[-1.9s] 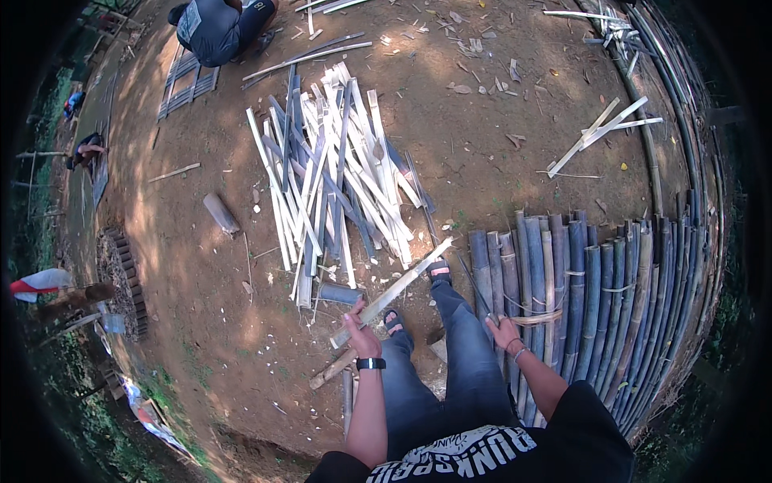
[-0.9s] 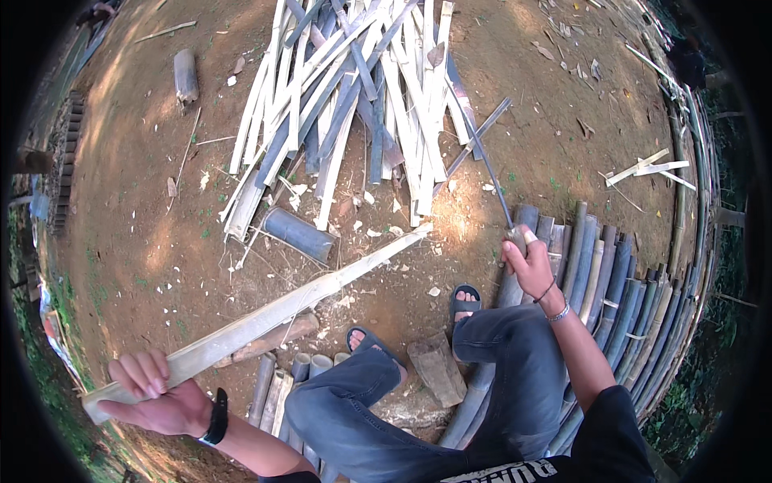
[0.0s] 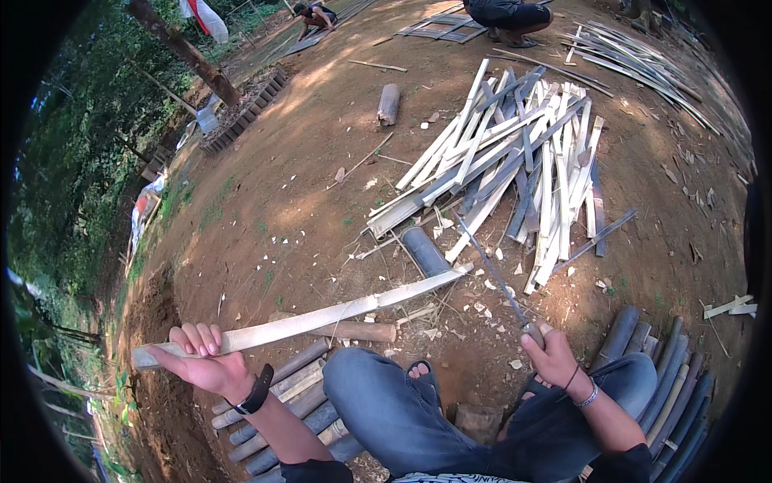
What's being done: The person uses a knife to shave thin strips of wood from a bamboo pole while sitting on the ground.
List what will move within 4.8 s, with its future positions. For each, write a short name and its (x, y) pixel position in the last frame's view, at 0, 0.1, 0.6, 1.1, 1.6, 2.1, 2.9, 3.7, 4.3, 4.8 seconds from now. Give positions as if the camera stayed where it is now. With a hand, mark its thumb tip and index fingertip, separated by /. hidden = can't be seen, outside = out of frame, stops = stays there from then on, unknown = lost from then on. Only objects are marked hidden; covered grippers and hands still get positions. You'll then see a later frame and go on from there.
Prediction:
long pale bamboo slat: (332, 315) (340, 304) (371, 273) (391, 270) (392, 266) (409, 268) (432, 267) (418, 266) (437, 258) (434, 251)
machete knife: (497, 278) (468, 303) (437, 286) (444, 281) (373, 282) (427, 269) (453, 264) (412, 270) (448, 266) (403, 268)
left hand: (148, 347)/(187, 352) (158, 330)/(199, 336) (191, 261)/(242, 277) (192, 258)/(245, 275) (187, 251)/(237, 265) (193, 251)/(243, 268) (191, 241)/(256, 264) (189, 240)/(249, 266) (195, 225)/(254, 253) (190, 204)/(248, 232)
right hand: (523, 340)/(531, 340) (492, 355)/(500, 354) (456, 346)/(473, 346) (449, 334)/(466, 344) (424, 360)/(434, 355) (441, 340)/(446, 338) (470, 333)/(474, 330) (442, 349)/(448, 344) (456, 341)/(462, 338) (444, 347)/(444, 343)

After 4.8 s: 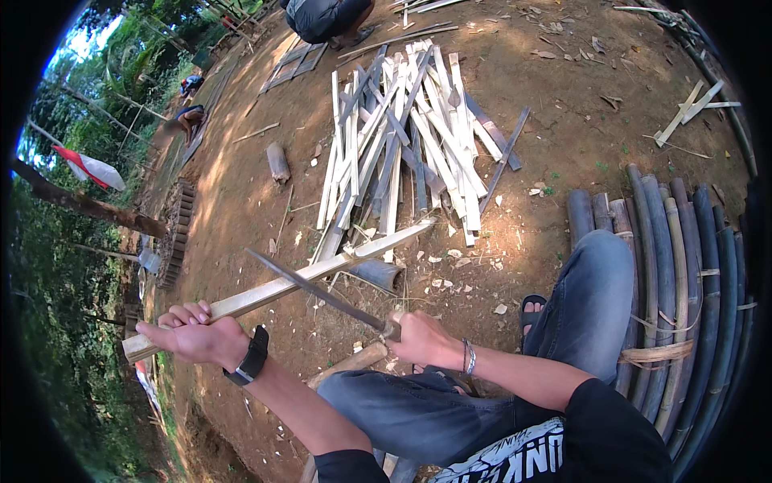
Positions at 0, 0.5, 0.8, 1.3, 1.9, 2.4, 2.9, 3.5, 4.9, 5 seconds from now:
long pale bamboo slat: (304, 275) (300, 264) (301, 250) (304, 250) (295, 244) (297, 264) (308, 268) (306, 272) (296, 273) (296, 273)
machete knife: (323, 296) (366, 250) (377, 242) (347, 256) (390, 242) (368, 264) (383, 258) (372, 264) (405, 257) (388, 253)
left hand: (137, 330)/(176, 330) (131, 305)/(167, 306) (129, 286)/(163, 286) (130, 280)/(159, 281) (128, 274)/(163, 280) (134, 306)/(170, 309) (139, 322)/(179, 323) (142, 330)/(181, 331) unknown
right hand: (397, 338)/(398, 335) (411, 295)/(417, 296) (419, 285)/(424, 286) (391, 309)/(398, 306) (421, 290)/(429, 292) (402, 316)/(406, 312) (418, 307)/(425, 311) (400, 319)/(407, 317) (422, 294)/(432, 300) (417, 301)/(427, 306)

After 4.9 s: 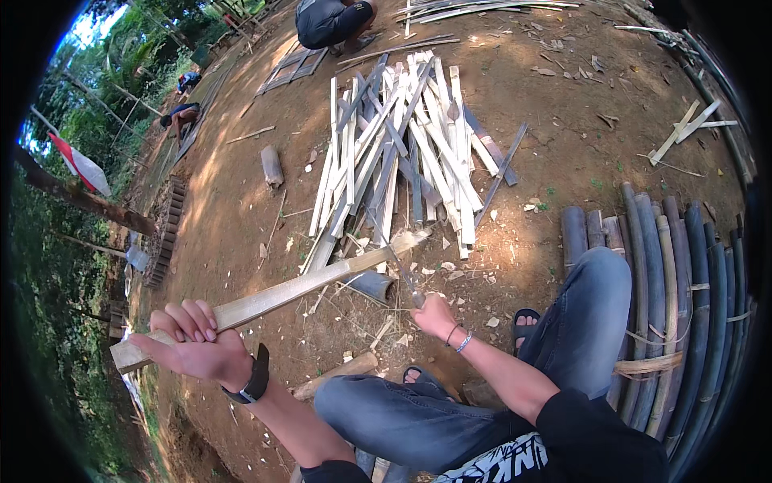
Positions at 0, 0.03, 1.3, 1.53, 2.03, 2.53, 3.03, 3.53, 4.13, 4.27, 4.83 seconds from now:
long pale bamboo slat: (299, 284) (299, 285) (264, 226) (257, 230) (274, 241) (284, 236) (279, 246) (290, 249) (304, 281) (306, 277) (317, 289)
machete knife: (402, 268) (385, 263) (413, 243) (392, 244) (417, 259) (401, 251) (368, 259) (429, 243) (364, 281) (417, 262) (415, 266)
right hand: (418, 306)/(427, 312) (413, 313)/(422, 317) (426, 289)/(433, 290) (424, 283)/(434, 283) (439, 293)/(449, 295) (416, 293)/(425, 294) (420, 294)/(425, 290) (440, 276)/(446, 277) (419, 317)/(428, 314) (440, 296)/(447, 295) (436, 304)/(442, 303)

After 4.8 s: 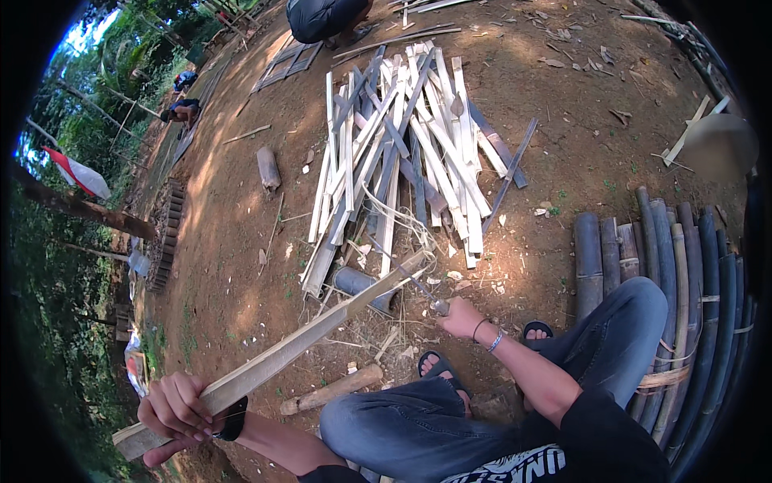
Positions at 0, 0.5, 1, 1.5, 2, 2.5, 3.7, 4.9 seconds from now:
long pale bamboo slat: (308, 336) (304, 350) (314, 338) (300, 344) (293, 358) (296, 363) (294, 339) (266, 319)
machete knife: (416, 283) (379, 294) (370, 294) (382, 286) (382, 295) (426, 271) (425, 279) (417, 283)
left hand: (147, 463)/(173, 438) (164, 482)/(183, 452) (161, 471)/(184, 444) (154, 465)/(179, 437) (157, 474)/(185, 445) (158, 466)/(182, 441) (126, 429)/(154, 427) (107, 340)/(130, 357)
right hand: (439, 322)/(445, 320) (433, 340)/(440, 336) (421, 342)/(425, 336) (424, 342)/(432, 339) (432, 347)/(437, 341) (447, 320)/(455, 321) (447, 324)/(453, 320) (436, 321)/(442, 319)

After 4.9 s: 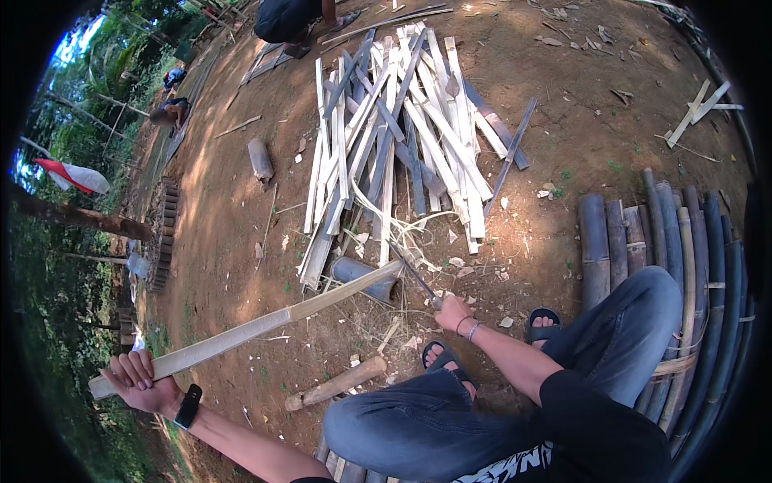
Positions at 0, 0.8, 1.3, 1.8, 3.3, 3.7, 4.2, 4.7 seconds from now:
machete knife: (415, 274) (367, 296) (412, 276) (353, 290) (382, 276) (358, 293) (416, 269) (381, 281)
right hand: (437, 313)/(443, 310) (422, 320)/(429, 317) (427, 311)/(434, 310) (409, 323)/(416, 319) (415, 322)/(421, 320) (411, 328)/(416, 323) (430, 315)/(436, 314) (418, 324)/(422, 318)

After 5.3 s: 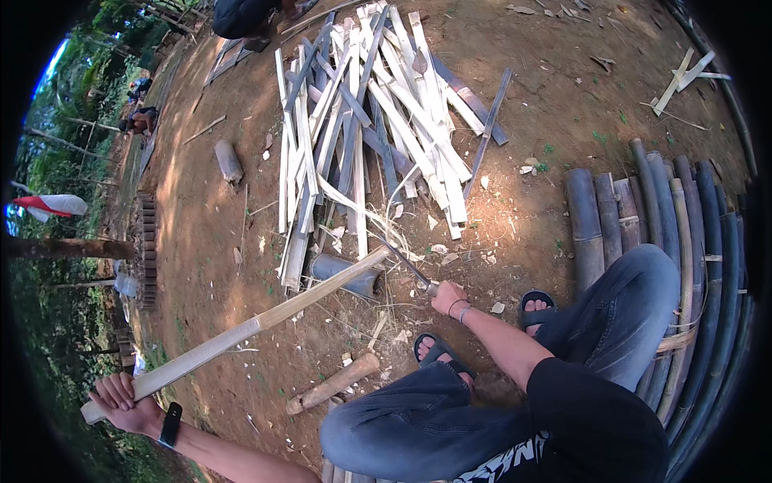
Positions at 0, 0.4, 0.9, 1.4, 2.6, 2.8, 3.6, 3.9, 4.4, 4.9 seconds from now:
long pale bamboo slat: (241, 332) (241, 329) (239, 336) (239, 334) (240, 337) (241, 332) (241, 328) (238, 334) (202, 268) (139, 240)
machete knife: (404, 262) (409, 267) (391, 277) (369, 289) (383, 288) (417, 265) (400, 275) (404, 265) (426, 231) (414, 244)
left hand: (92, 392)/(113, 408) (92, 387)/(113, 403) (96, 390)/(116, 406) (94, 389)/(114, 404) (94, 391)/(114, 407) (92, 390)/(113, 407) (89, 386)/(110, 402) (92, 387)/(113, 403) (58, 274)/(73, 292) (60, 206)/(78, 226)
right hand: (428, 305)/(434, 302) (426, 305)/(432, 300) (427, 314)/(433, 310) (413, 331)/(418, 322) (425, 324)/(431, 317) (439, 305)/(445, 300) (429, 312)/(435, 306) (442, 306)/(450, 294) (462, 242)/(459, 222) (575, 309)/(576, 303)

